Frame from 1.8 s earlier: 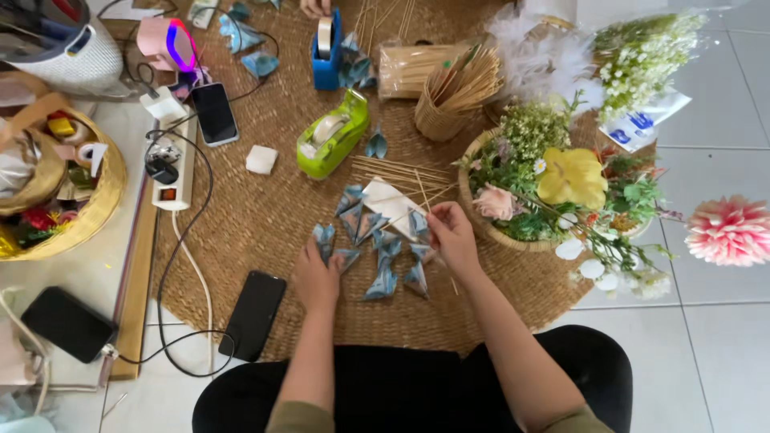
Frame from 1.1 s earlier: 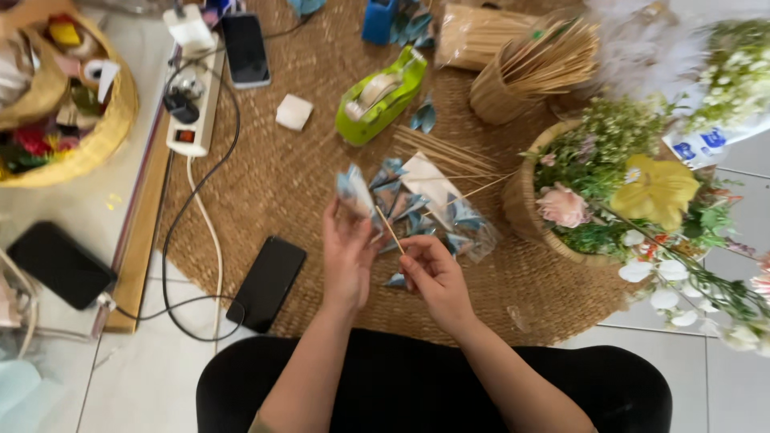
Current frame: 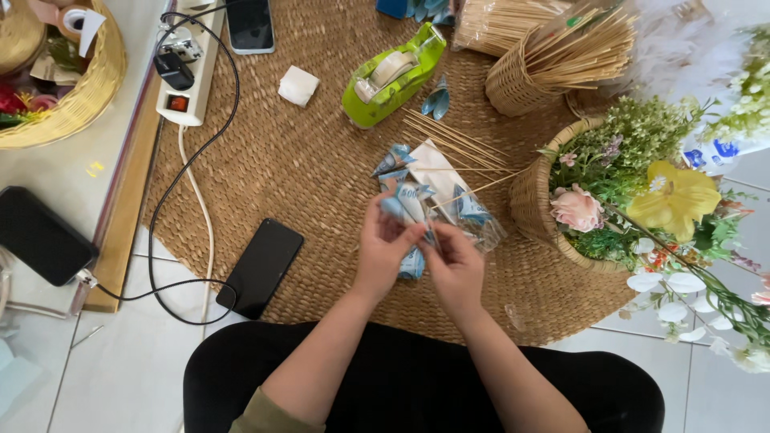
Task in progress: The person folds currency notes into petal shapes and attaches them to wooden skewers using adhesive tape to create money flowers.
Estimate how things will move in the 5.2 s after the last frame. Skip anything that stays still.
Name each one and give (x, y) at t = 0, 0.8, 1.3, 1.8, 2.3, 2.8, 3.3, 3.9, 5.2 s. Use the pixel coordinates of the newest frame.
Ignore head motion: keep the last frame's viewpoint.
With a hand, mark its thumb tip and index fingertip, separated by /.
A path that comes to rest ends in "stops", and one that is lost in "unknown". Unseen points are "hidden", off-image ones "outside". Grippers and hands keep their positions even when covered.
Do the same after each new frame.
folded blue banknote petal: (409, 203) (380, 177) (388, 314) (435, 372) (384, 386) (393, 389) (399, 396) (412, 407) (278, 153)
wooden skewer: (437, 243) (415, 235) (437, 320) outside outside outside outside outside (348, 234)
left hand: (426, 234)/(403, 203) (402, 207)/(373, 171) (417, 353)/(384, 320) (455, 419)/(409, 385) outside/(373, 404) outside/(390, 406) outside/(406, 408) outside/(419, 419) (310, 187)/(293, 177)
right hand: (419, 248)/(427, 227) (419, 241)/(411, 232) (428, 380)/(421, 374) outside outside outside outside outside (416, 111)/(407, 63)

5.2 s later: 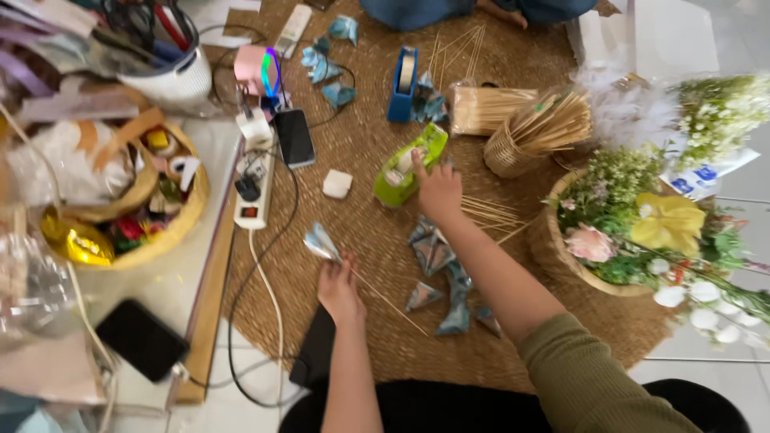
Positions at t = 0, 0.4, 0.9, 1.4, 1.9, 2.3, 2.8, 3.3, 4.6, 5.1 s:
green tape dispenser: (409, 165) (409, 165) (409, 165) (409, 165) (409, 165) (407, 169) (408, 169) (403, 168) (394, 174) (382, 178)
thin, nearly empty clear tape roll: (407, 159) (407, 159) (407, 159) (407, 159) (407, 159) (405, 166) (405, 165) (400, 161) (391, 164) (379, 168)
right hand: (428, 189)/(415, 156) (417, 169)/(408, 142) (425, 164)/(409, 145) (428, 186)/(412, 159) (422, 189)/(412, 160) (410, 193)/(425, 161) (371, 182)/(432, 170) (367, 170)/(424, 173) (420, 174)/(429, 148) (423, 178)/(435, 148)

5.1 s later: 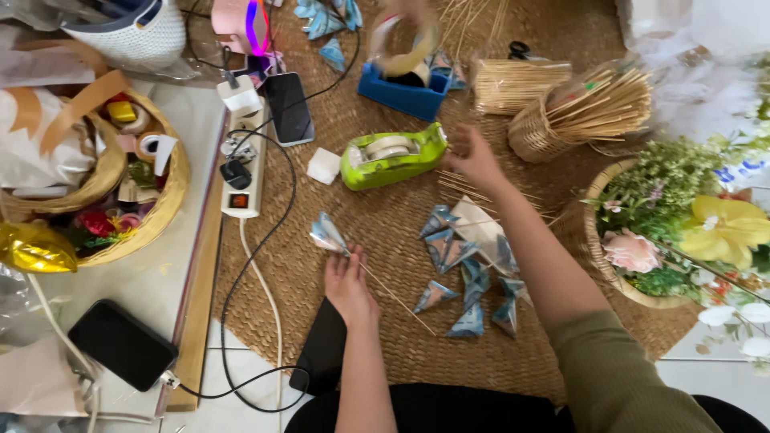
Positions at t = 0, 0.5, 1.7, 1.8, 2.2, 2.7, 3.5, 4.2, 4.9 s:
folded blue banknote petal: (328, 235) (351, 234) (358, 249) (359, 248) (359, 248) (358, 248) (360, 248) (358, 246) (353, 252)
thin, nearly empty clear tape roll: (390, 147) (390, 147) (390, 147) (390, 147) (390, 147) (390, 147) (390, 147) (375, 140) (380, 133)
left hand: (358, 261)/(339, 254) (373, 262)/(349, 254) (366, 272)/(338, 264) (366, 272)/(339, 264) (368, 270)/(343, 264) (366, 270)/(343, 264) (366, 269)/(344, 265) (358, 261)/(321, 251) (389, 165)/(372, 145)
right hand: (439, 164)/(455, 127) (364, 120)/(370, 107) (420, 155)/(416, 142) (420, 155)/(411, 136) (431, 156)/(426, 137) (394, 160)/(390, 142) (400, 161)/(389, 141) (382, 152)/(372, 133) (379, 135)/(377, 127)

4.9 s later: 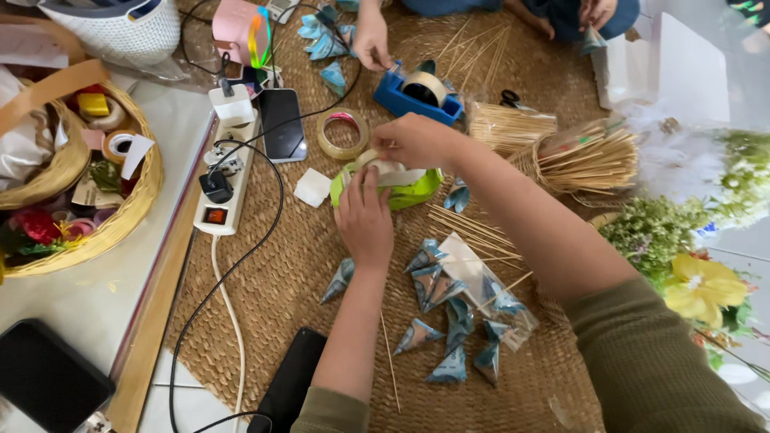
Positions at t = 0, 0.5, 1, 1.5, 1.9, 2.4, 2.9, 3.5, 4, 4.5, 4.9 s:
thin, nearly empty clear tape roll: (378, 162) (378, 153) (376, 147) (375, 143) (377, 118) (530, 125) outside outside outside outside outside
left hand: (388, 196)/(373, 174) (361, 189)/(364, 183) (359, 191)/(360, 184) (359, 193)/(356, 185) (359, 193)/(357, 186) (377, 234)/(364, 203) outside outside outside outside outside
right hand: (381, 165)/(378, 156) (371, 154)/(372, 148) (384, 140)/(383, 152) (369, 132)/(375, 139) (381, 123)/(371, 124) (577, 188)/(595, 191) outside outside outside outside outside

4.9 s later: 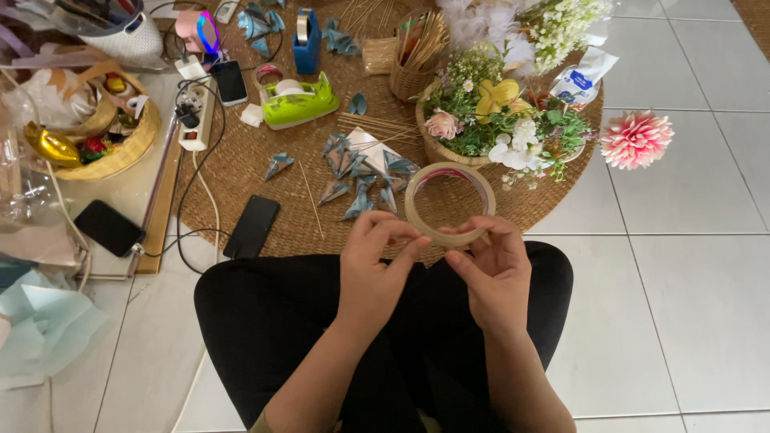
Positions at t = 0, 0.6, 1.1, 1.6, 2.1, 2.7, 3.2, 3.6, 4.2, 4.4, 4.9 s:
thin, nearly empty clear tape roll: (450, 204) (410, 270) (413, 275) (401, 264) (317, 193) (240, 185) stops
thick yellowish tape roll: (269, 78) (269, 78) (269, 78) (269, 78) (269, 78) (269, 78) (269, 78) (269, 78) (276, 83) (278, 46) (296, 20)
left hand: (427, 244)/(417, 241) (401, 273)/(398, 269) (395, 265)/(392, 261) (345, 244)/(358, 237) (249, 156)/(245, 149) (237, 156)/(230, 155) (249, 152)/(242, 149) (286, 91)/(269, 64) (278, 92)/(276, 68) (280, 91)/(276, 69) (276, 97)/(275, 69)
right hand: (450, 259)/(476, 229) (412, 297)/(414, 270) (411, 288)/(409, 267) (403, 286)/(408, 266) (299, 198)/(301, 178) (276, 95)/(312, 99) (272, 94)/(284, 72) (272, 61)/(280, 47) (291, 89)/(287, 90) (293, 62)/(290, 54) (302, 57)/(293, 35)

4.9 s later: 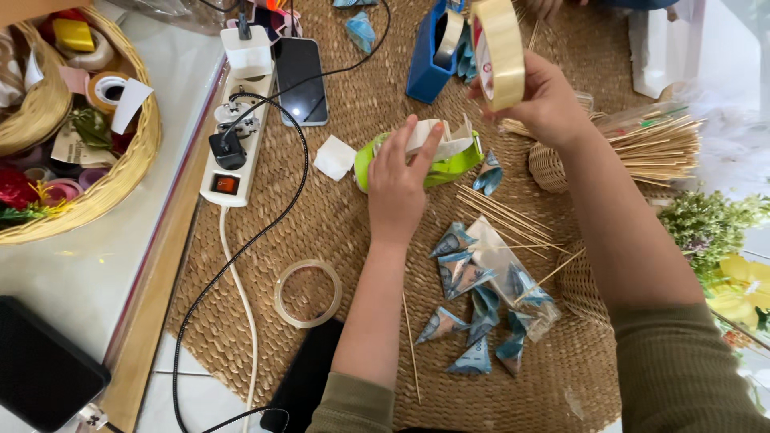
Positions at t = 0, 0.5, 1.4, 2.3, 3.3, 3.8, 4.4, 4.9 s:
green tape dispenser: (419, 158) (418, 158) (414, 159) (428, 180) stops
thick yellowish tape roll: (497, 51) (493, 43) (461, 60) outside outside outside outside (585, 425)
left hand: (407, 165)/(439, 134) (410, 165)/(439, 133) (420, 162)/(443, 131) outside outside outside outside (592, 419)/(582, 400)
right hand: (486, 122)/(486, 77) (525, 74)/(495, 89) (515, 89)/(464, 106) outside outside outside outside outside

